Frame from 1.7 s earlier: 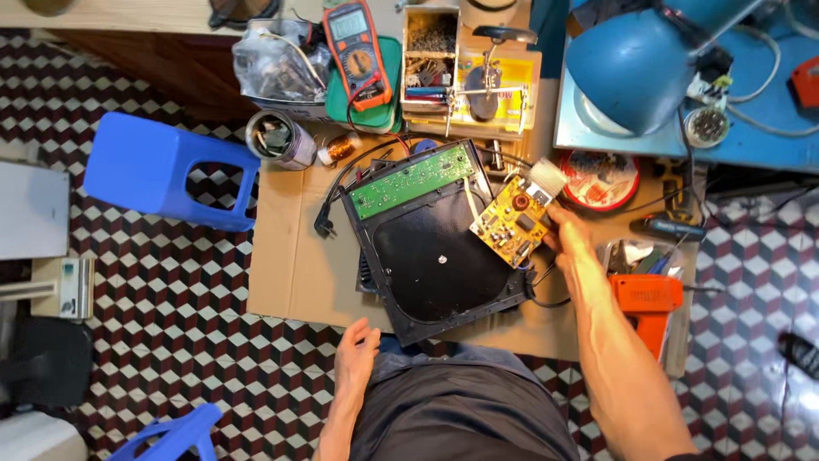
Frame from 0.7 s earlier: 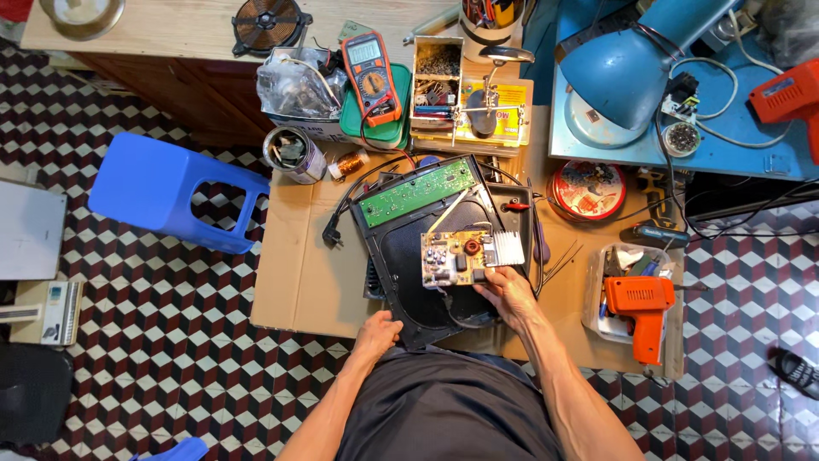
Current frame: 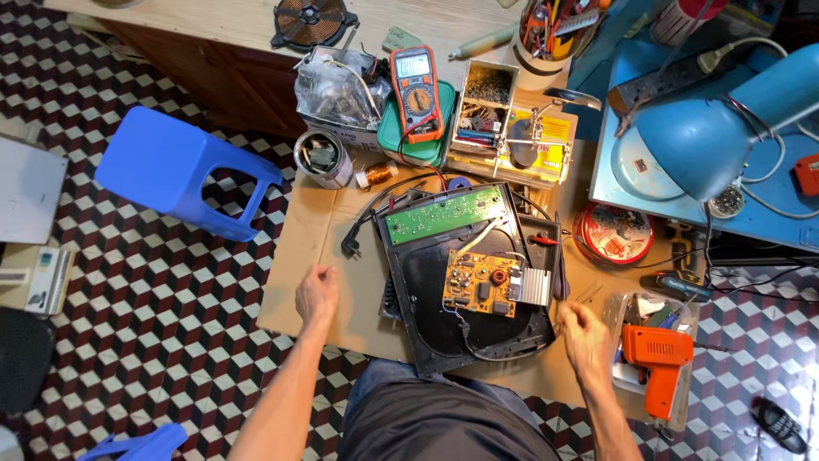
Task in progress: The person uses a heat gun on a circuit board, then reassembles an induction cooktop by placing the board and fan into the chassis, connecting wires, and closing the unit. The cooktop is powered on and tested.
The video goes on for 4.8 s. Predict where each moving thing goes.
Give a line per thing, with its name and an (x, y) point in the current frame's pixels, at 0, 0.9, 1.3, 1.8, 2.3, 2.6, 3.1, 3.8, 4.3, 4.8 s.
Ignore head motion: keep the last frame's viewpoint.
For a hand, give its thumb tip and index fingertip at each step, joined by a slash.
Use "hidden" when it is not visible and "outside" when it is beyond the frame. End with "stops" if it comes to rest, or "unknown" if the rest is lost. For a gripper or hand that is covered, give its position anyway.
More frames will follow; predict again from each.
yellow circuit board with heatsink: (490, 283) (490, 283) (483, 277) (518, 289) (543, 257) (497, 258) (422, 265) (436, 245) stops
black Midea cooktop top cover: (439, 273) (432, 260) (429, 262) (439, 274) (408, 282) (403, 283) (392, 272) (441, 263) (445, 291) (432, 332)
left hand: (335, 270)/(330, 273) (373, 219)/(371, 221) (411, 291)/(400, 291) (415, 288)/(413, 294) (395, 317)/(382, 325) (387, 317)/(376, 312) (391, 339)/(379, 324) (446, 318)/(435, 292) (514, 343)/(478, 306) (406, 333)/(332, 306)
right hand: (567, 312)/(565, 311) (548, 282)/(557, 283) (539, 272)/(541, 273) (587, 303)/(587, 295) (612, 265)/(626, 257) (552, 249)/(557, 244) (450, 227)/(457, 224) (464, 284)/(443, 281) (483, 303)/(469, 297) (464, 326)/(455, 303)

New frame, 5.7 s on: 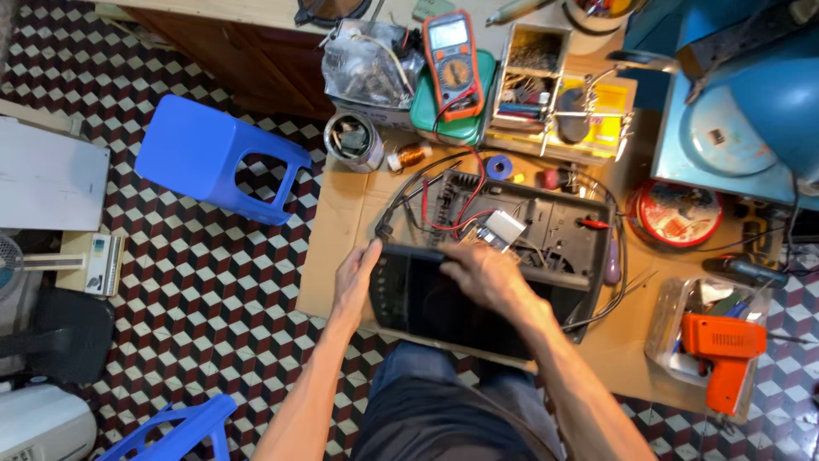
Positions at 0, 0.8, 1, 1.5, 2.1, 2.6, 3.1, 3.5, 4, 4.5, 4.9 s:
black Midea cooktop top cover: (458, 305) (463, 296) (460, 289) (424, 262) (420, 254) (389, 247) (434, 253) (451, 245) (465, 248) stops
left hand: (377, 244)/(383, 256) (391, 208)/(394, 230) (368, 221)/(378, 232) (328, 273)/(350, 272) (316, 275)/(342, 271) (319, 285)/(343, 289) (329, 278)/(353, 271) (346, 276)/(370, 267) (364, 297)/(393, 285) (368, 289)/(387, 292) (393, 227)/(375, 229)
right hand: (447, 268)/(444, 248) (543, 320)/(553, 322) (541, 301)/(556, 295) (490, 170)/(483, 191) (490, 158)/(477, 181) (433, 147)/(427, 121) (501, 179)/(496, 181) (531, 177)/(517, 173) (525, 166)/(516, 162) (528, 171)/(529, 158) (619, 329)/(618, 318)

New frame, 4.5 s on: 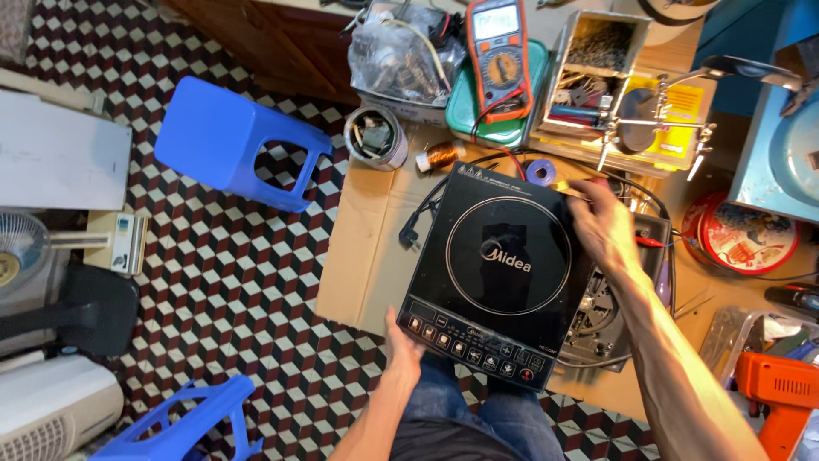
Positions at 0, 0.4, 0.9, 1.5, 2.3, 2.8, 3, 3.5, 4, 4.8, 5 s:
black power cord with plug: (408, 234) (405, 235) (399, 190) (409, 154) (454, 135) (490, 132) (494, 128) (623, 207) outside (682, 362) (679, 327)
red and black multimeter test leads: (502, 152) (502, 152) (502, 152) (506, 161) (500, 132) (473, 126) (484, 103) (478, 132) (487, 142) (528, 184) (528, 184)
left hand: (388, 306)/(407, 307) (415, 239)/(395, 239) (402, 201)/(396, 196) (417, 177)/(413, 157) (458, 157)/(444, 138) (485, 157)/(496, 126) (480, 135)/(491, 151) (455, 114)/(468, 128) (453, 136)/(453, 141) (524, 313)/(517, 285) (444, 318)/(429, 296)
right hand: (576, 199)/(577, 181) (664, 375)/(663, 361) (647, 393)/(643, 379) (524, 158)/(533, 143) (523, 143)/(524, 138) (503, 159)/(505, 136) (501, 153)/(507, 110) (610, 204)/(639, 178) outside (674, 364)/(676, 367) (656, 338)/(667, 341)

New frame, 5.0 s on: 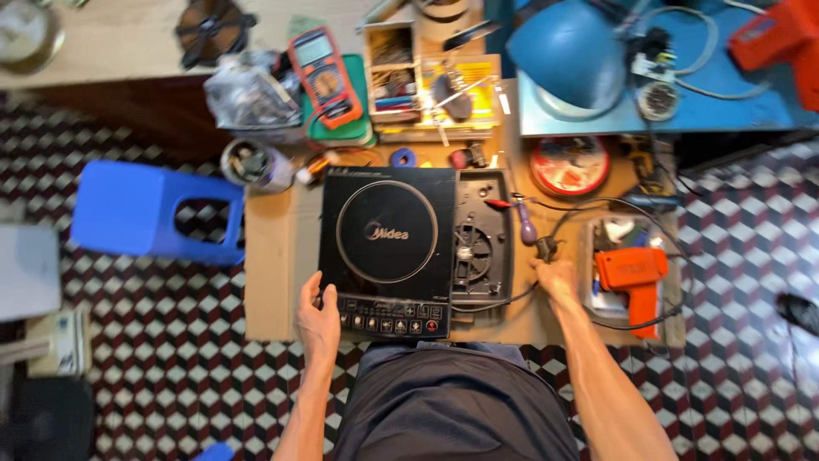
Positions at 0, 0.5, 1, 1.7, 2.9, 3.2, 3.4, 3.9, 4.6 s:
yellow circuit board with heatsink: hidden hidden hidden (397, 236) (397, 236) (397, 236) (397, 236) (399, 243) (373, 240)
black Midea cooktop top cover: (386, 251) (379, 248) (375, 251) (323, 301) (316, 314) (303, 304) (308, 313) (313, 329) (292, 321)
red and black multimeter test leads: (352, 154) (352, 154) (352, 154) (352, 154) (352, 154) (352, 154) (352, 154) (352, 154) (325, 189)
left hand: (331, 288)/(318, 275) (310, 248)/(301, 247) (308, 220)/(318, 228) (237, 241)/(262, 250) (229, 255)/(249, 268) (172, 265)/(218, 261) (213, 268)/(216, 259) (222, 290)/(222, 276) (221, 295)/(219, 282)
right hand: (530, 262)/(543, 263) (443, 263)/(449, 254) (427, 264)/(445, 261) (410, 345)/(409, 316) (406, 349)/(404, 319) (403, 347)/(401, 325) (413, 345)/(405, 326) (424, 251)/(422, 252) (365, 202)/(378, 192)

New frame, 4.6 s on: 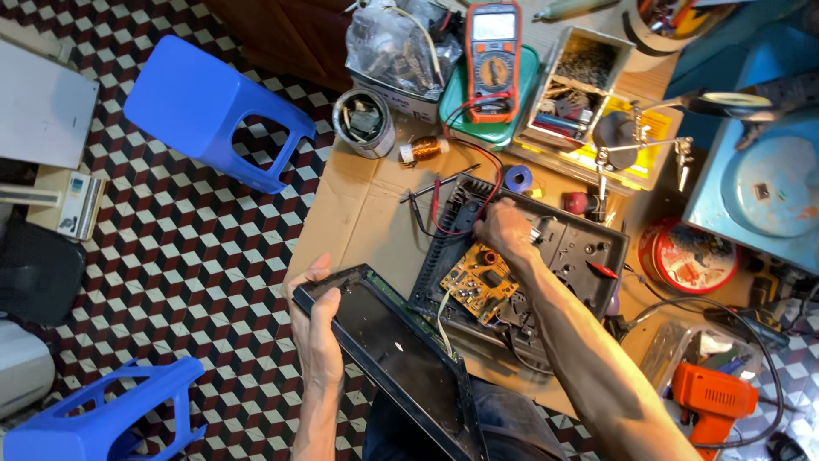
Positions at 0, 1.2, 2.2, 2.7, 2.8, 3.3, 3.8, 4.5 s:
black Midea cooktop top cover: (394, 359) (406, 369) (398, 363) (395, 365) (396, 367) (401, 369) (393, 367) (364, 382)
red and black multimeter test leads: (458, 205) (447, 184) (412, 220) stops
left hand: (329, 295)/(326, 273) (347, 278)/(339, 257) (341, 276)/(337, 255) (339, 281)/(336, 261) (340, 281)/(336, 261) (340, 281)/(336, 260) (329, 291)/(328, 264) (338, 394)/(333, 404)
right hand: (476, 223)/(491, 217) (488, 133)/(487, 135) (484, 288)/(489, 270) (503, 278)/(496, 258) (510, 279)/(499, 259) (511, 280)/(500, 264) (486, 294)/(490, 276) (501, 295)/(507, 279)

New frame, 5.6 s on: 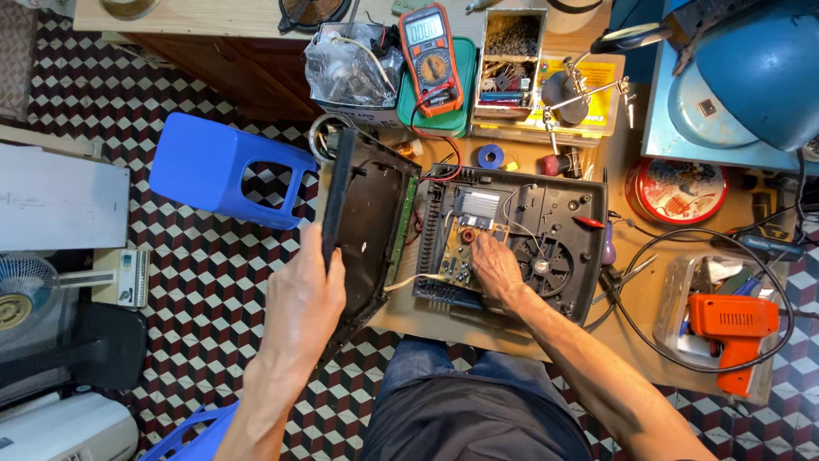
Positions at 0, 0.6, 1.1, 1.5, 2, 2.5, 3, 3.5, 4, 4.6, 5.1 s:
black Midea cooktop top cover: (365, 237) (389, 212) (433, 220) (435, 243) (495, 242) (501, 232) (466, 227) (462, 220) (467, 223) (478, 223) (468, 229)
left hand: (335, 252)/(324, 234) (385, 242)/(369, 208) (440, 223)/(429, 188) (443, 241)/(429, 207) (509, 244)/(493, 191) (548, 238)/(539, 177) (551, 222)/(555, 176) (557, 248)/(553, 238) (578, 245)/(567, 240) (590, 239)/(574, 239) (410, 210)/(393, 202)
right hand: (488, 264)/(483, 249) (495, 284)/(499, 266) (581, 300)/(585, 292) (584, 327)/(585, 324) (601, 336)/(599, 331) (618, 346)/(616, 344) (581, 331)/(579, 327) (525, 314)/(534, 305) (532, 307)/(534, 303) (534, 305)/(537, 299) (555, 281)/(563, 276)

